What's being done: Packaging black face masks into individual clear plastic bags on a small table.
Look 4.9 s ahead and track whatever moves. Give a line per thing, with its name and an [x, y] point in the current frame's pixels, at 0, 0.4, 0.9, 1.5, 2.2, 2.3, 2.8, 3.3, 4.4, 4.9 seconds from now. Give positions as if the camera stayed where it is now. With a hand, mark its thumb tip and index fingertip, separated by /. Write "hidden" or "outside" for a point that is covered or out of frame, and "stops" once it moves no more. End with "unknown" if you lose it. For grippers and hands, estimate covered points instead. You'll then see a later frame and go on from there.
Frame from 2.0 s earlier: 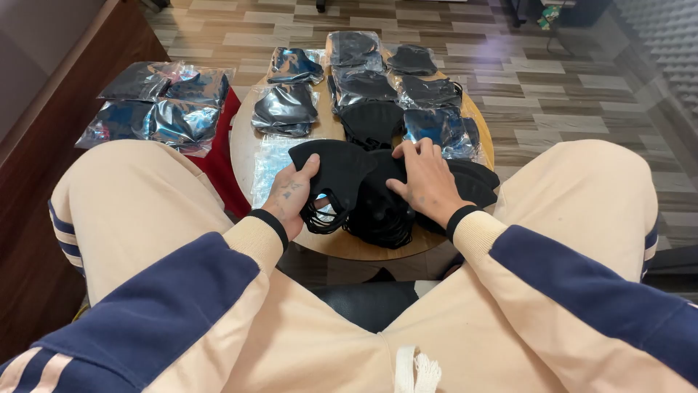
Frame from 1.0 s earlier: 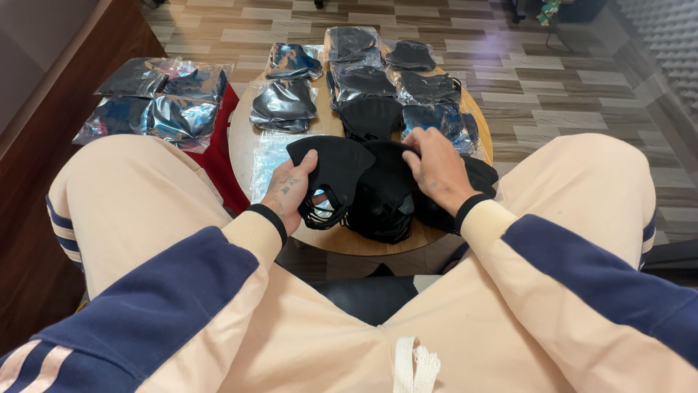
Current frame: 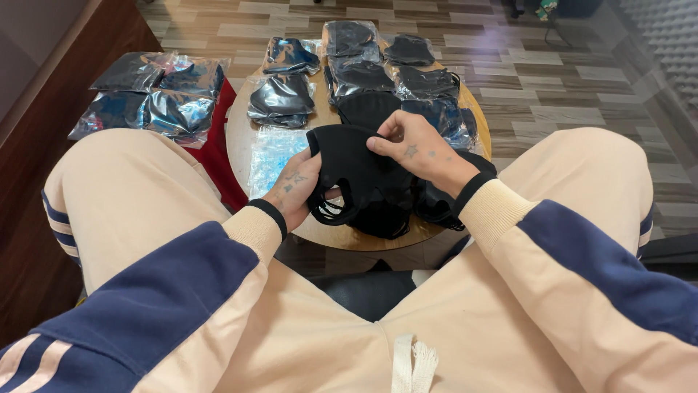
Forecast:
stack of black face masks: [333, 169] [348, 168] [352, 165] [341, 165] [328, 165] [327, 163] [325, 160] [344, 164] [353, 165] [329, 162]
black face mask: hidden hidden hidden hidden [384, 176] [383, 171] [345, 165] [349, 160] hidden hidden
left hand: [344, 137]/[345, 143] [336, 130]/[351, 150] [316, 113]/[339, 116] [330, 144]/[333, 154] [318, 144]/[322, 152] [315, 143]/[320, 152] [329, 137]/[326, 144] [315, 111]/[352, 137] [322, 117]/[348, 122] [316, 146]/[317, 154]
right hand: [373, 142]/[378, 139] [366, 139]/[369, 145] [373, 136]/[364, 157] [382, 135]/[383, 144] [401, 154]/[410, 145] [403, 150]/[410, 143] [367, 143]/[359, 142] [368, 142]/[379, 138] [370, 133]/[360, 147] [385, 149]/[388, 143]

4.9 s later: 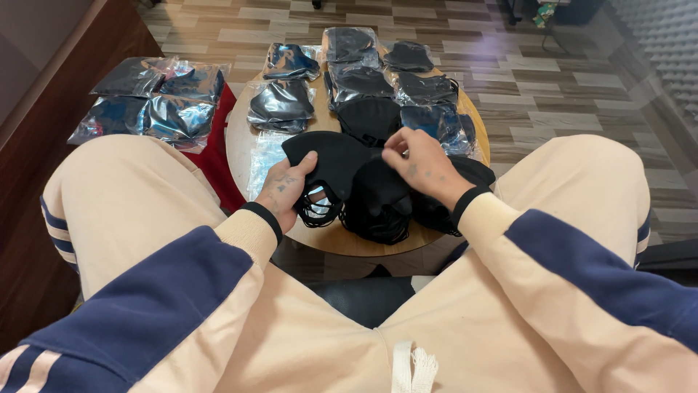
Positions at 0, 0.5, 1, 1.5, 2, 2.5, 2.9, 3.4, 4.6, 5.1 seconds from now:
stack of black face masks: [329, 167] [327, 167] [327, 167] [327, 168] [343, 170] [353, 163] [354, 160] [368, 150] [398, 142] [398, 146]
black face mask: [382, 188] [382, 188] [384, 167] [349, 159] [351, 164] hidden hidden hidden hidden hidden
left hand: [317, 151]/[318, 159] [316, 152]/[315, 158] [316, 152]/[316, 158] [333, 142]/[330, 150] [323, 124]/[346, 147] [326, 128]/[350, 142] [319, 117]/[341, 118] [343, 146]/[342, 144] [296, 179]/[281, 177] [287, 187]/[268, 178]
right hand: [385, 153]/[388, 148] [392, 176]/[400, 153] [402, 136]/[403, 137] [368, 138]/[359, 140] [367, 143]/[374, 139] [372, 133]/[366, 152] [373, 134]/[360, 153] [373, 124]/[374, 127] [405, 128]/[403, 132] [403, 133]/[402, 138]

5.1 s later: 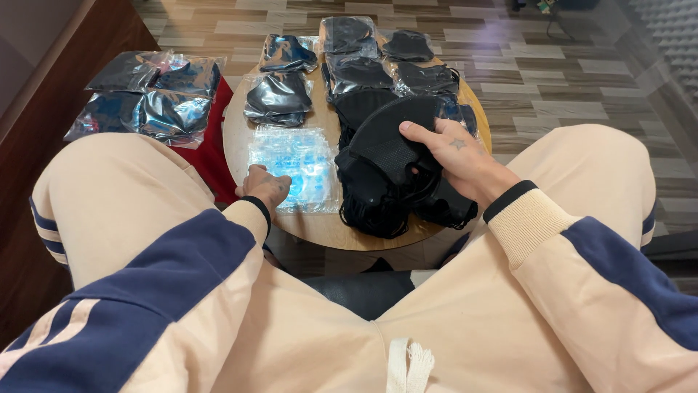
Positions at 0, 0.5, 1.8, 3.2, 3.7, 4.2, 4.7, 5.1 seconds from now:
stack of black face masks: [395, 140] [394, 141] [402, 117] [380, 153] [382, 147] [383, 154] [402, 95] [418, 90]
clear plastic bag: [292, 169] [291, 167] [299, 123] [321, 112] [332, 116] [324, 103] [347, 144] [363, 144]
left hand: [284, 182]/[265, 173] [293, 189]/[275, 174] [311, 129]/[303, 125] [287, 89]/[288, 89] [314, 86]/[316, 98] [288, 65]/[288, 92] [336, 90]/[339, 110] [352, 123]/[344, 126]
right hand: [399, 126]/[399, 131] [398, 130]/[399, 133] [401, 110]/[403, 105] [379, 143]/[403, 150] [389, 137]/[386, 144] [387, 146]/[377, 148] [408, 80]/[406, 88] [424, 79]/[415, 77]

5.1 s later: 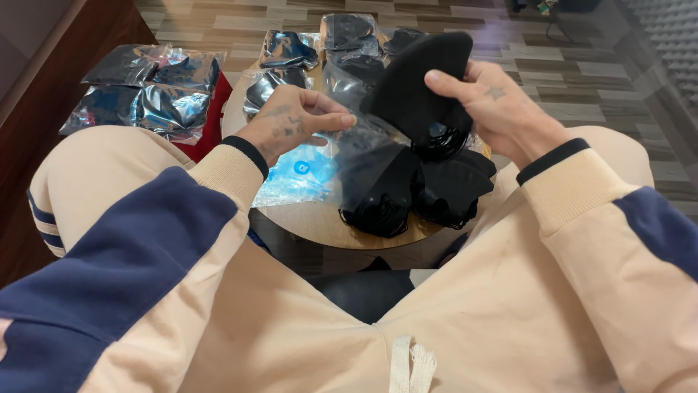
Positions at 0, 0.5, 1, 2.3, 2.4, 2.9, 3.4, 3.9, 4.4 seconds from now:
stack of black face masks: [422, 87] [420, 87] [423, 94] [409, 124] [400, 136] [382, 154] [387, 138] [382, 141] [346, 85]
clear plastic bag: [365, 142] [370, 139] [370, 137] [373, 142] [378, 141] [380, 156] [387, 138] [383, 140] [349, 78]
left hand: [355, 120]/[347, 123] [369, 118]/[364, 120] [374, 124]/[368, 122] [382, 119]/[383, 118] [390, 127]/[389, 117] [397, 105]/[390, 63] [381, 116]/[373, 115] [382, 119]/[369, 116] [313, 66]/[314, 71]
right hand: [428, 76]/[419, 75] [419, 84]/[409, 89] [421, 86]/[407, 86] [399, 126]/[430, 126] [388, 140]/[408, 146] [383, 151]/[412, 161] [376, 136]/[378, 131] [390, 129]/[389, 128] [424, 121]/[409, 133]

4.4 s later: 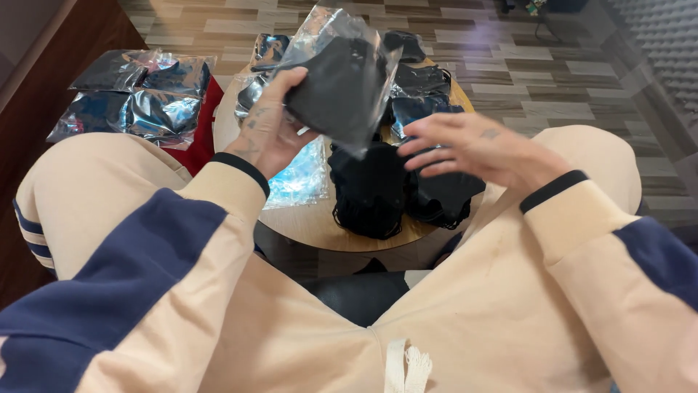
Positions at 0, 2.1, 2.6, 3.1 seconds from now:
left hand: [304, 71]/[305, 76] [297, 114]/[301, 131] [303, 117]/[305, 133] [308, 121]/[308, 131]

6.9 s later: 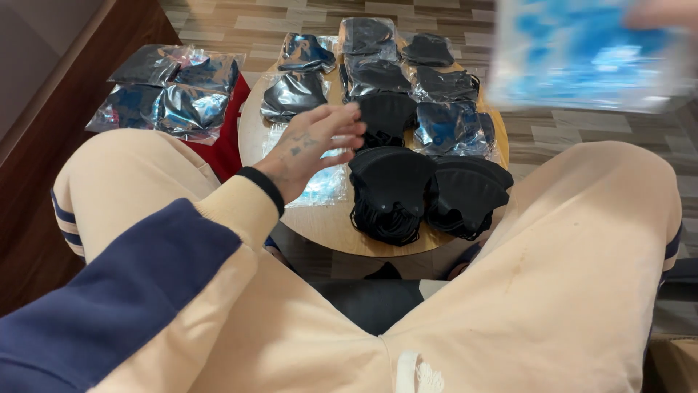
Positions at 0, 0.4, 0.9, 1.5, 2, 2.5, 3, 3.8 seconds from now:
stack of blue-printed plastic bags: [583, 52] [381, 82] [345, 118] [304, 132] [298, 161] [302, 167] stops
left hand: [357, 105]/[361, 116] [414, 74]/[400, 72] [323, 120]/[326, 136] [297, 131]/[278, 130] [296, 169]/[275, 161] [244, 123]/[259, 139] [326, 146]/[328, 136] [376, 140]/[370, 144]
right hand: [596, 20]/[595, 17] [394, 106]/[401, 82] [373, 72]/[392, 78] [391, 98]/[403, 104] [421, 123]/[423, 113] [412, 163]/[420, 136] [411, 174]/[419, 149] [418, 148]/[415, 141]

